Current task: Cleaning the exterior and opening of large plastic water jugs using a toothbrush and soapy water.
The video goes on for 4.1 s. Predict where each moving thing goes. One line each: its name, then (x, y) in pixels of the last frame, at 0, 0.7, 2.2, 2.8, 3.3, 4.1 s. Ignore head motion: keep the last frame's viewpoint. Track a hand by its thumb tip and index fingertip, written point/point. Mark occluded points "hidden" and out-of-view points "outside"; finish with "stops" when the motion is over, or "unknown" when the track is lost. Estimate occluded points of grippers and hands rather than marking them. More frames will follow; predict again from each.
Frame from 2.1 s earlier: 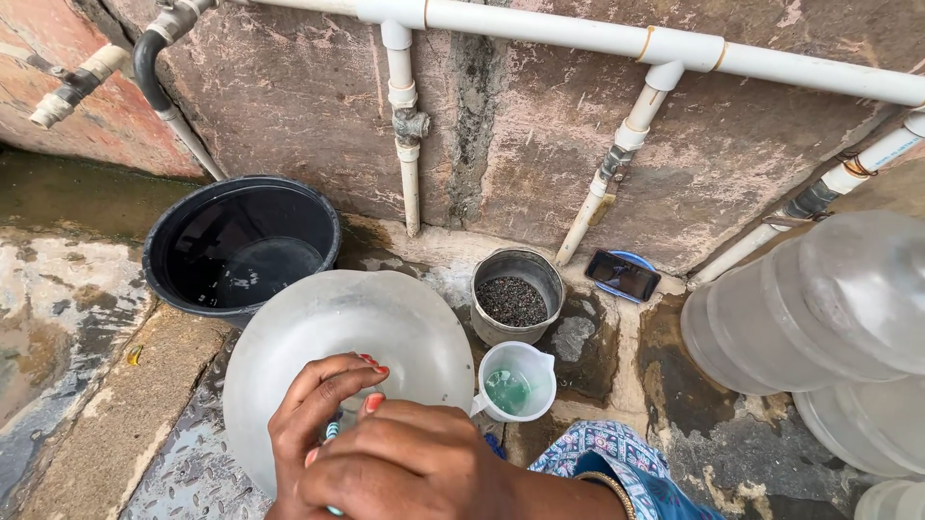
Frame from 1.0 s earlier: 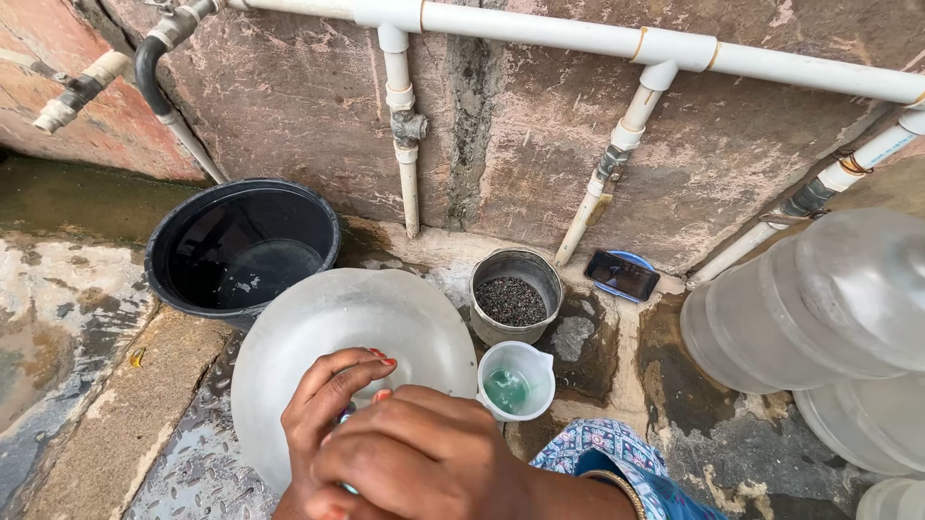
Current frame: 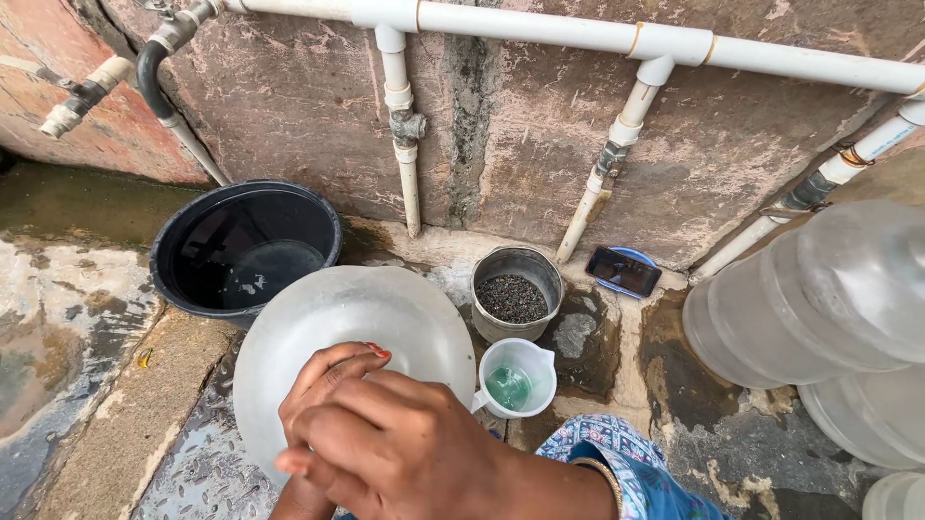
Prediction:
teal and purple toothbrush: hidden hidden (302, 488) (295, 499) (289, 508) (338, 432)
left hand: (382, 383)/(380, 357) (386, 392)/(366, 371) (329, 369)/(367, 354) (338, 393)/(374, 349) (336, 366)/(352, 342) (370, 359)/(358, 336)
right hand: (297, 465)/(321, 449) (315, 384)/(332, 381) (276, 507)/(318, 455) (288, 468)/(305, 452) (286, 516)/(291, 464) (306, 447)/(332, 427)

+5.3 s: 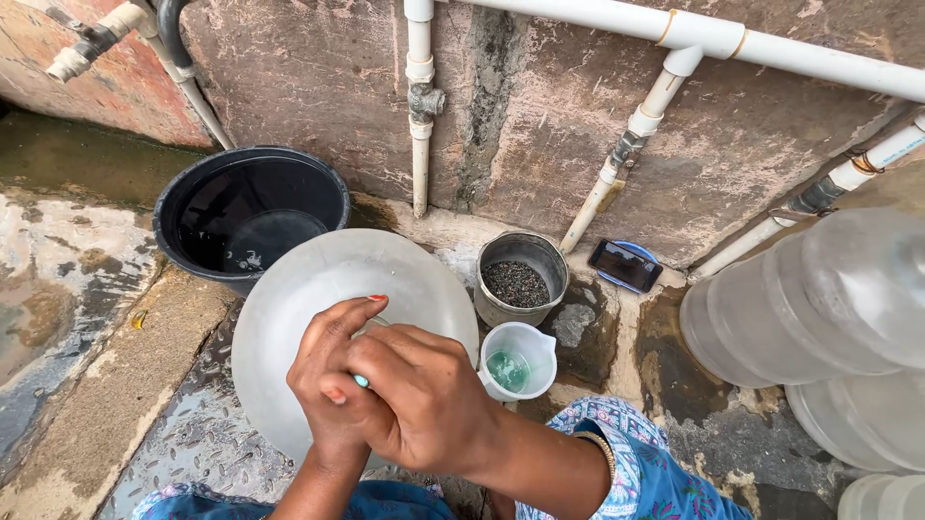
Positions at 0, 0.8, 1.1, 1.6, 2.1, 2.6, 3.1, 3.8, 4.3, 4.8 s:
large translucent plastic water jug: (354, 350) (361, 347) (363, 348) (364, 350) (367, 340) (376, 346) (371, 353) (372, 349) (363, 354) (351, 354)
teal and purple toothbrush: (361, 380) (339, 387) (348, 393) (354, 354) (353, 370) (352, 350) hidden hidden (345, 377) hidden
left hand: (376, 331)/(381, 304) (405, 333)/(384, 309) (399, 333)/(381, 309) (396, 331)/(375, 307) (343, 354)/(364, 309) (395, 346)/(381, 326) (392, 346)/(392, 323) (365, 328)/(385, 316) (351, 340)/(373, 319) (296, 333)/(336, 321)
right hand: (327, 392)/(353, 376) (311, 405)/(336, 386) (319, 406)/(351, 385) (329, 364)/(353, 353) (330, 376)/(351, 365) (337, 359)/(350, 348) (333, 404)/(357, 385) (321, 393)/(336, 373) (309, 403)/(327, 387) (274, 375)/(299, 362)

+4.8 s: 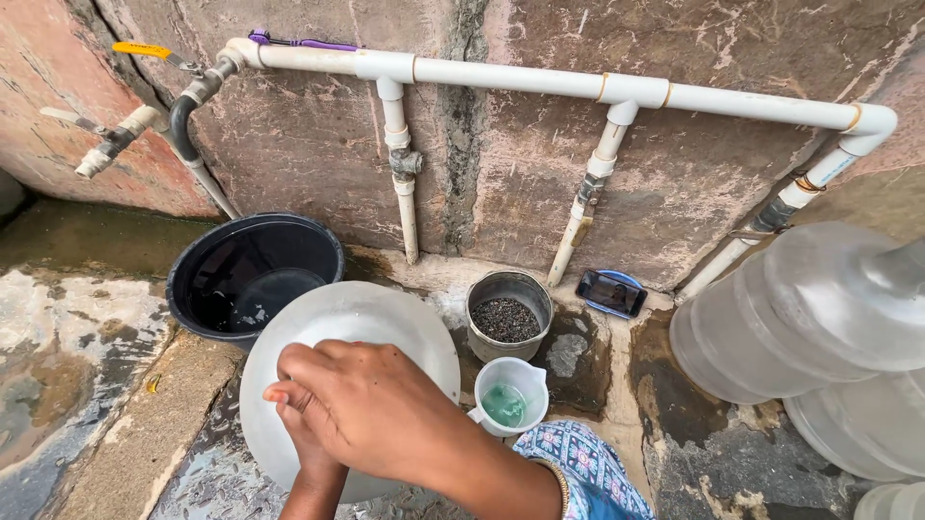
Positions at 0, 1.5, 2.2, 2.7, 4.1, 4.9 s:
teal and purple toothbrush: hidden hidden (351, 374) (355, 383) (360, 420) hidden
left hand: (299, 373)/(336, 361) (359, 382)/(346, 367) (402, 395)/(392, 357) (402, 388)/(388, 361) (401, 390)/(392, 368) (389, 407)/(380, 362)
right hand: (274, 401)/(296, 392) (312, 397)/(317, 387) (336, 383)/(352, 384) (343, 395)/(356, 392) (341, 422)/(367, 422) (334, 399)/(352, 415)

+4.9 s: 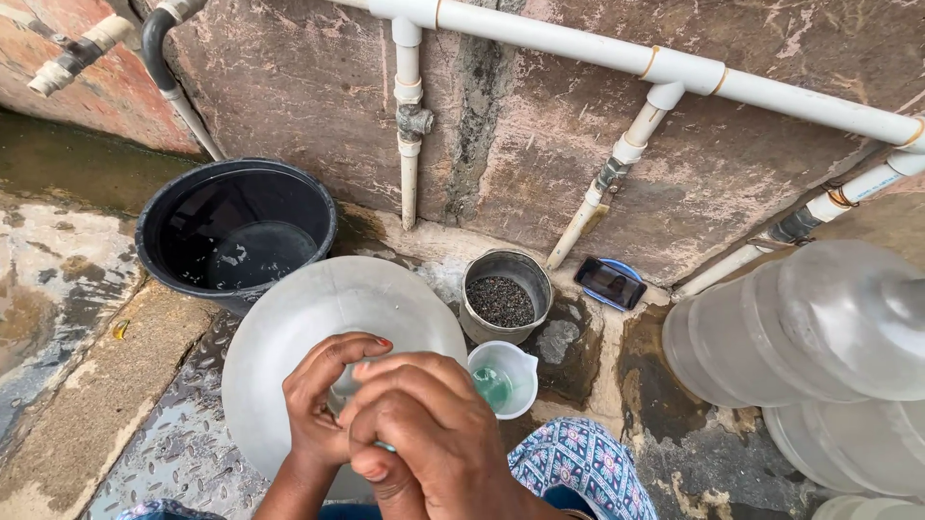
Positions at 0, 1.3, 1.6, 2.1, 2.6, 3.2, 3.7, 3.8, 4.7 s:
large translucent plastic water jug: (344, 378) (354, 401) (350, 394) (356, 394) (359, 397) (356, 403) (363, 394) (359, 397) (348, 394)
teal and purple toothbrush: hidden hidden hidden (385, 431) (390, 438) (396, 447) (393, 437) (392, 434) hidden
left hand: (391, 416)/(381, 356) (400, 404)/(392, 383) (409, 418)/(392, 347) (437, 445)/(424, 395) (437, 441)/(421, 400) (431, 438)/(416, 396) (429, 436)/(420, 397) (432, 433)/(418, 393) (418, 430)/(413, 388)
right hand: (340, 440)/(355, 442) (334, 410)/(339, 435) (332, 420)/(341, 443) (352, 479)/(368, 495) (350, 453)/(367, 483) (361, 493)/(391, 510) (396, 426)/(394, 461) (434, 464)/(420, 493) (394, 443)/(401, 456)

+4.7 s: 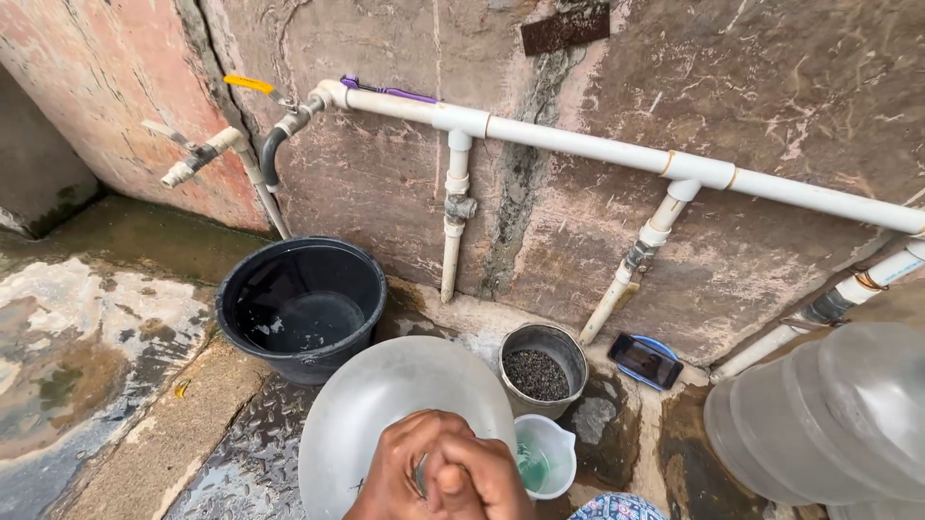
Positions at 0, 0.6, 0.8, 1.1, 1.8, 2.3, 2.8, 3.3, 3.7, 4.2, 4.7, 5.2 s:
large translucent plastic water jug: (405, 442) (416, 391) (405, 401) (402, 445) (405, 448) (410, 457) (412, 455) (408, 452) (412, 456) (401, 458) (398, 463) (409, 466)
left hand: (466, 480)/(460, 443) (451, 388)/(454, 398) (446, 405)/(449, 419) (428, 430)/(444, 422) (435, 460)/(435, 431) (449, 482)/(446, 440) (453, 476)/(443, 439) (456, 474)/(442, 430) (448, 476)/(439, 444) (443, 478)/(438, 446) (453, 482)/(442, 435) (431, 483)/(458, 452)

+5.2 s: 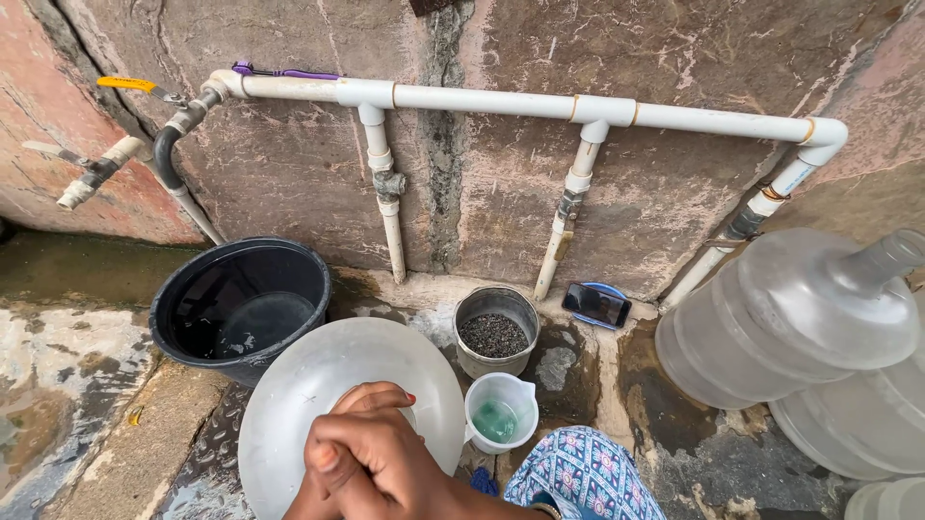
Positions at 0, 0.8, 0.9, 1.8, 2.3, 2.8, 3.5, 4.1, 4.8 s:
teal and purple toothbrush: hidden hidden hidden hidden hidden (378, 437) (376, 451) (374, 464) (378, 437)
left hand: (375, 441)/(403, 409) (401, 443)/(391, 398) (389, 442)/(394, 399) (397, 445)/(388, 419) (401, 438)/(394, 399) (405, 434)/(392, 392) (391, 462)/(389, 412) (409, 454)/(408, 408) (399, 456)/(410, 404)
right hand: (315, 450)/(348, 486) (343, 448)/(359, 486) (339, 443)/(361, 484) (339, 418)/(353, 453) (340, 462)/(355, 492) (351, 492)/outside (344, 434)/(353, 467) outside outside

